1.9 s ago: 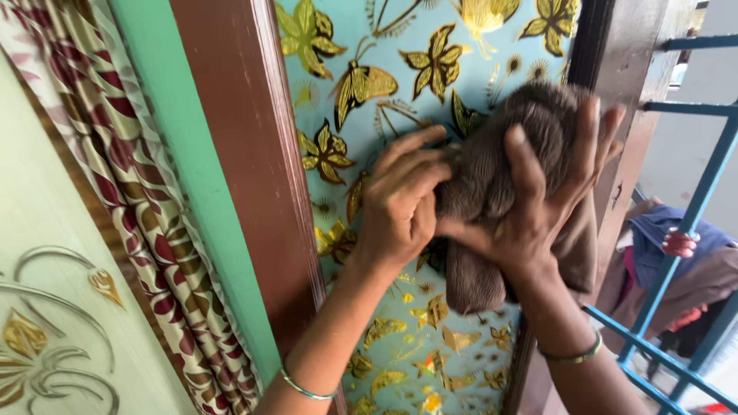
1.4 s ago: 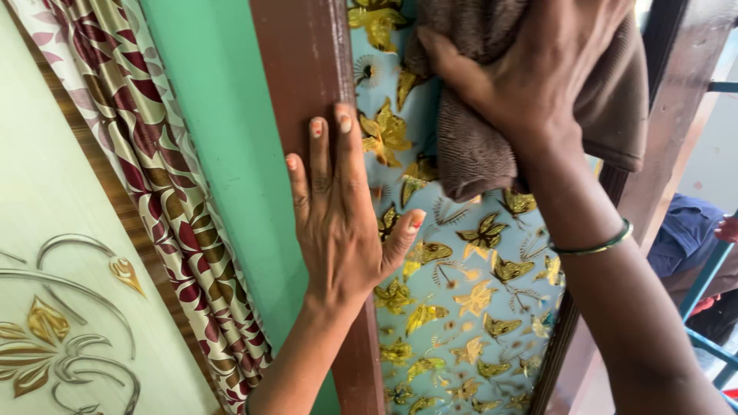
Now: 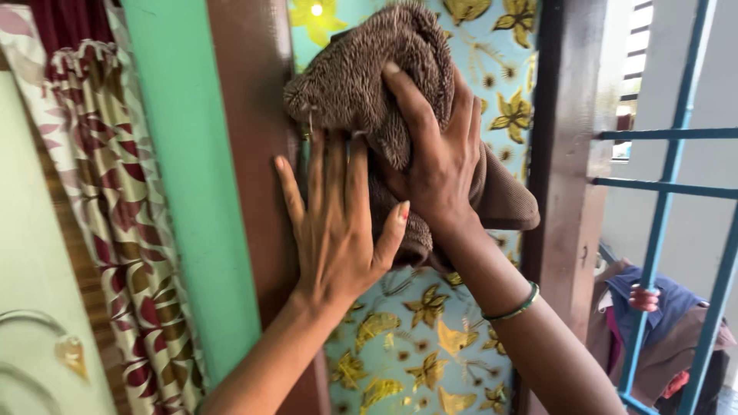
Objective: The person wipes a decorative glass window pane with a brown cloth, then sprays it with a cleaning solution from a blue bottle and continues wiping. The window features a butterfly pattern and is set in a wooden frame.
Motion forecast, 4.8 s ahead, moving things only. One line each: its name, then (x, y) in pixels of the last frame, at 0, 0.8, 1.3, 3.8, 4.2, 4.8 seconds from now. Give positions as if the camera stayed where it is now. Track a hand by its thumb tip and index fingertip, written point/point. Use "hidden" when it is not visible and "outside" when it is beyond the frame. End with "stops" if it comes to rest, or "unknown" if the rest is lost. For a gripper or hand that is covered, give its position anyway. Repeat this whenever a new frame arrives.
brown cloth: (392, 115) (518, 118) (462, 117) hidden hidden (490, 141)
left hand: (402, 205)/(353, 138) (478, 164)/(462, 98) (433, 145)/(440, 85) (418, 161)/(415, 99) (416, 162)/(409, 99) (438, 211)/(398, 137)
right hand: (372, 135)/(398, 77) (469, 69)/(505, 24) (366, 81)/(386, 30) unknown

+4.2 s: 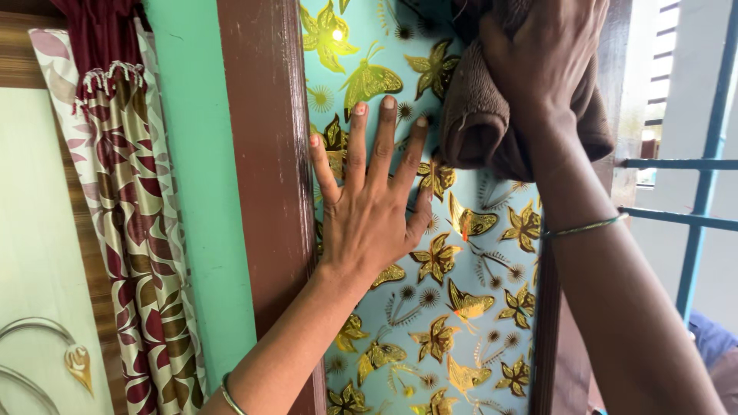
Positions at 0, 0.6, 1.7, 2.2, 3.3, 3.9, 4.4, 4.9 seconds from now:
brown cloth: hidden (504, 168) (321, 338) outside outside outside outside outside
left hand: (425, 187)/(420, 123) (447, 239)/(406, 163) (315, 389)/(281, 313) outside outside outside outside outside

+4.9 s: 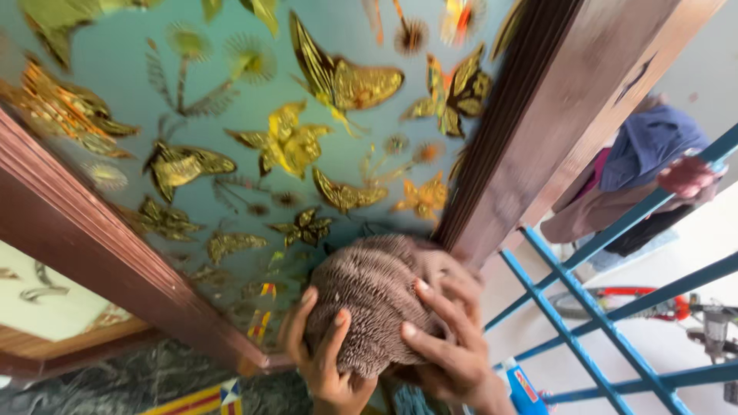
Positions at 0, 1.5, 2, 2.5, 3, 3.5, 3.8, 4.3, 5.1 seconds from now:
brown cloth: (375, 305) (436, 316) (400, 311) (308, 296) (202, 316) (222, 358) (234, 366) (245, 374) (277, 372)
left hand: (378, 350)/(340, 310) (400, 329)/(392, 328) (379, 324)/(351, 305) (301, 325)/(250, 298) (185, 341)/(161, 344) (218, 376)/(203, 379) (234, 386)/(220, 388) (250, 404)/(232, 391) outside/(297, 389)
right hand: (404, 352)/(406, 327) (449, 323)/(503, 306) (438, 317)/(447, 303) (362, 304)/(371, 283) (243, 311)/(253, 289) (247, 349)/(253, 326) (246, 366)/(249, 339) outside/(258, 354) (274, 407)/(279, 357)

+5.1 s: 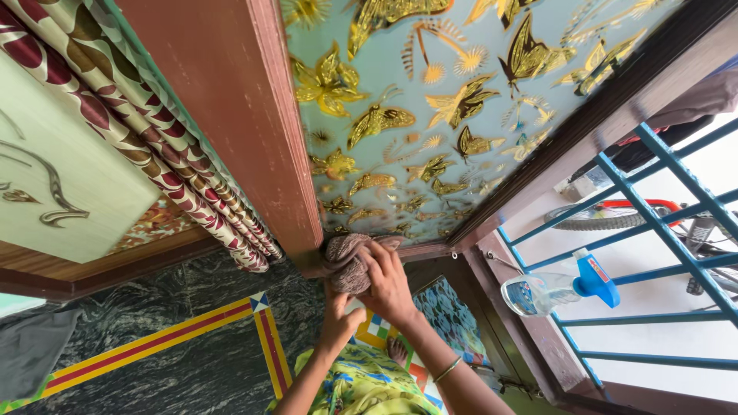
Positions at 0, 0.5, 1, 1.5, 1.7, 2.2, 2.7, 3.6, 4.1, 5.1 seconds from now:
brown cloth: (349, 263) (406, 253) (444, 224) (363, 214) (379, 213) (487, 175) (464, 219) (419, 260) (349, 279) (456, 239)
left hand: (361, 310)/(363, 278) (414, 301)/(419, 270) (365, 263)/(377, 238) (344, 267)/(318, 200) (347, 272)/(317, 196) (357, 232)/(342, 193) (325, 221)/(352, 196) (317, 214)/(359, 195) (319, 214)/(358, 193) (350, 215)/(350, 189)
right hand: (354, 290)/(360, 246) (403, 277)/(424, 237) (428, 254)/(498, 215) (341, 248)/(377, 201) (377, 229)/(405, 194) (465, 180)/(540, 147) (443, 222)/(491, 200) (415, 280)/(431, 250) (347, 294)/(352, 257) (475, 243)/(526, 234)

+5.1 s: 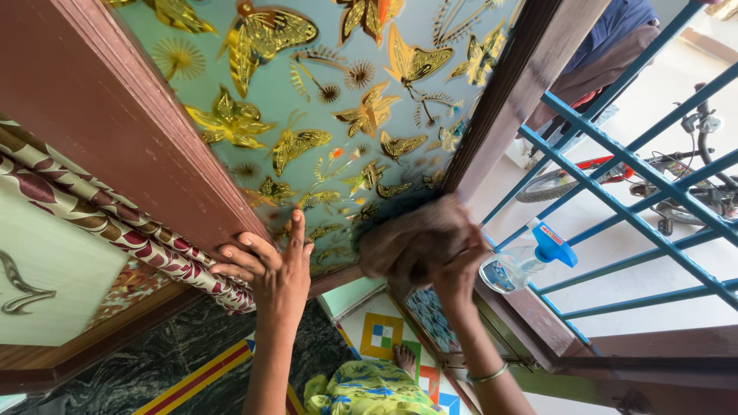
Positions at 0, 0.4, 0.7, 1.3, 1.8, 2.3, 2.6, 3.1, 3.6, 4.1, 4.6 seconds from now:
brown cloth: (413, 240) (454, 167) (450, 181) (423, 247) (382, 272) (298, 270) (207, 239) (253, 253) (286, 287) (306, 301) (292, 237)
left hand: (309, 239)/(298, 215) (306, 243)/(294, 216) (308, 245)/(296, 220) (313, 245)/(295, 219) (309, 240)/(301, 216) (283, 303)/(272, 260) (222, 324)/(154, 269) (235, 296)/(233, 267) (276, 314)/(271, 291) (287, 315)/(284, 303) (294, 299)/(253, 261)
right hand: (433, 239)/(473, 221) (427, 184)/(474, 148) (404, 204)/(477, 175) (406, 265)/(430, 241) (375, 298)/(391, 257) (292, 316)/(295, 265) (209, 299)/(248, 211) (243, 292)/(263, 252) (282, 314)/(289, 289) (318, 323)/(299, 295) (292, 271)/(304, 218)

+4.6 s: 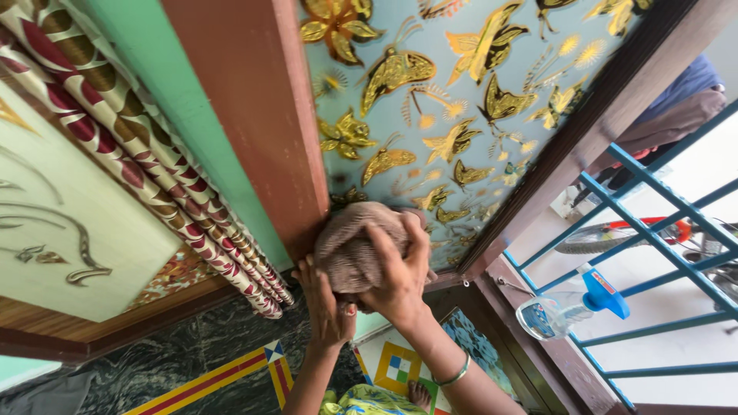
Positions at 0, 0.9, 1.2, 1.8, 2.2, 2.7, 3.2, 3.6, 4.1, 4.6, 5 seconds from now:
brown cloth: (360, 246) (454, 259) (434, 283) (359, 325) (387, 326) (453, 305) (444, 293) (421, 261) (362, 275) (429, 290) (362, 264)
left hand: (349, 304)/(318, 263) (369, 292)/(349, 254) (369, 287)/(352, 250) (364, 283)/(353, 249) (359, 282)/(351, 250) (359, 280)/(351, 252) (361, 278)/(354, 250) (359, 299)/(324, 263) (363, 306)/(315, 260) (360, 296)/(313, 258) (364, 298)/(321, 257)
right hand: (352, 277)/(376, 230) (440, 265)/(483, 241) (424, 295)/(459, 267) (352, 335)/(360, 289) (381, 342)/(381, 293) (445, 314)/(460, 276) (441, 299)/(466, 253) (412, 274)/(446, 217) (367, 305)/(371, 249) (431, 306)/(445, 254) (359, 295)/(377, 234)

